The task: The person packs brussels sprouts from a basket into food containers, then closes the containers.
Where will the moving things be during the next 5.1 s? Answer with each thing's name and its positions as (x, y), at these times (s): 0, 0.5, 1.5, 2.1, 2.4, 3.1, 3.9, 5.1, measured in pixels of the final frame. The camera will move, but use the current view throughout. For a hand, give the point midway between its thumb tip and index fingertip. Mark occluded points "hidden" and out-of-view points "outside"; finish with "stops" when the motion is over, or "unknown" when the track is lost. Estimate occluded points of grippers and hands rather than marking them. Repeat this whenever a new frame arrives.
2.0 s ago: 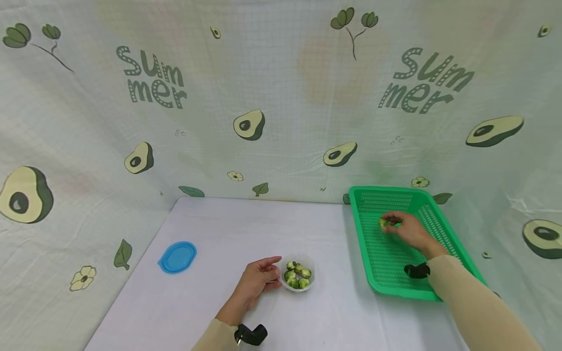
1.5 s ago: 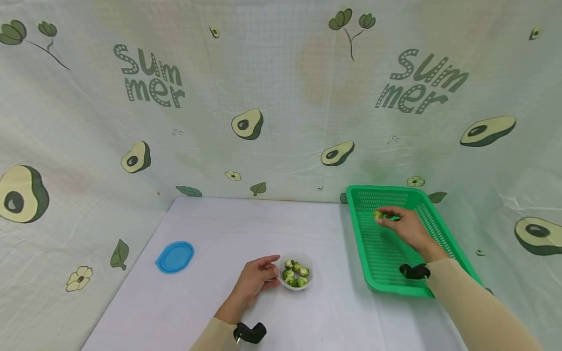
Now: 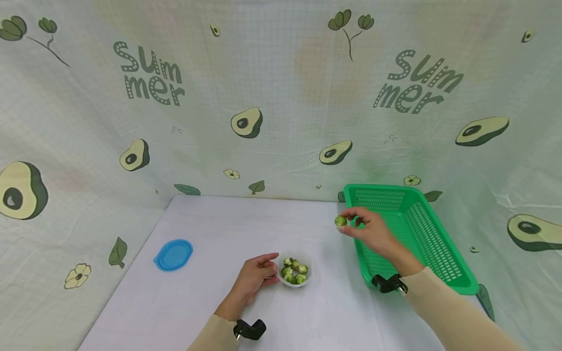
green brussels sprout: (341, 222) (328, 228) (303, 255) (300, 262) (298, 262) (292, 266) stops
left hand: (278, 265) (278, 265) (278, 265) (278, 266) (277, 266) (276, 266) (275, 264) (232, 253)
right hand: (343, 225) (329, 232) (304, 260) (299, 267) (297, 267) (297, 266) (300, 261) (300, 245)

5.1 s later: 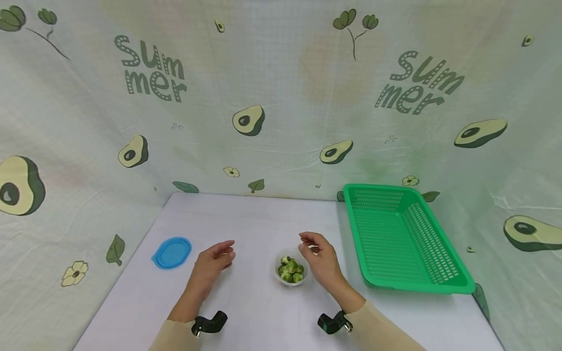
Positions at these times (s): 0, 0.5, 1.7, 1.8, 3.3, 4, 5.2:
round blue plastic lid: (172, 253) (172, 253) (183, 252) (184, 252) (222, 269) (224, 268) (264, 255)
left hand: (232, 251) (163, 240) (162, 254) (163, 255) (206, 268) (207, 267) (244, 254)
right hand: (300, 243) (285, 245) (234, 267) (234, 267) (240, 268) (238, 267) (280, 252)

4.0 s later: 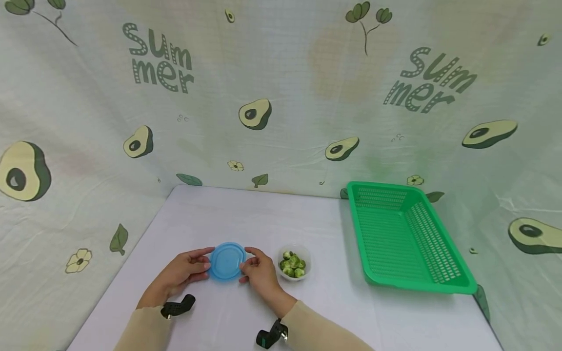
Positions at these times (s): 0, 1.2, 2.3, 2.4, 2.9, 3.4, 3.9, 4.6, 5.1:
round blue plastic lid: (227, 261) (267, 250) (295, 260) stops
left hand: (210, 260) (248, 248) (278, 256) stops
right hand: (241, 261) (284, 248) (312, 257) stops

